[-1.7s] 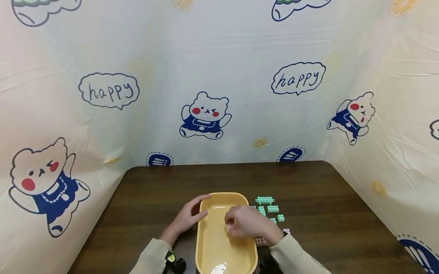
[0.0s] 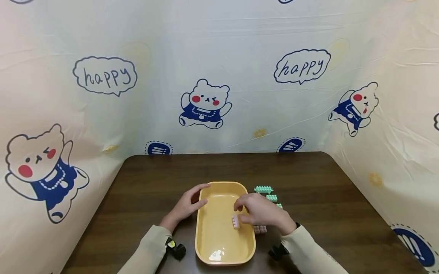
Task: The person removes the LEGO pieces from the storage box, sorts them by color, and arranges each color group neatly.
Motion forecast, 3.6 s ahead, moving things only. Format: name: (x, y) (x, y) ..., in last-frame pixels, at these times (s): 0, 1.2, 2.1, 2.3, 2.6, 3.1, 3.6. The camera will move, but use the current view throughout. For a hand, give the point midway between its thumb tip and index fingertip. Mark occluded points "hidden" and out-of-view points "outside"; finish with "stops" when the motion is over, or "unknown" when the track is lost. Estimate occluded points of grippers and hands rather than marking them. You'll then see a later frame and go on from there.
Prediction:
pink LEGO brick: (235, 221) hidden (238, 211) (242, 209) (250, 209) (269, 219) (274, 231)
right hand: (231, 215) (229, 221) (230, 212) (234, 211) (242, 211) (262, 220) (267, 232)

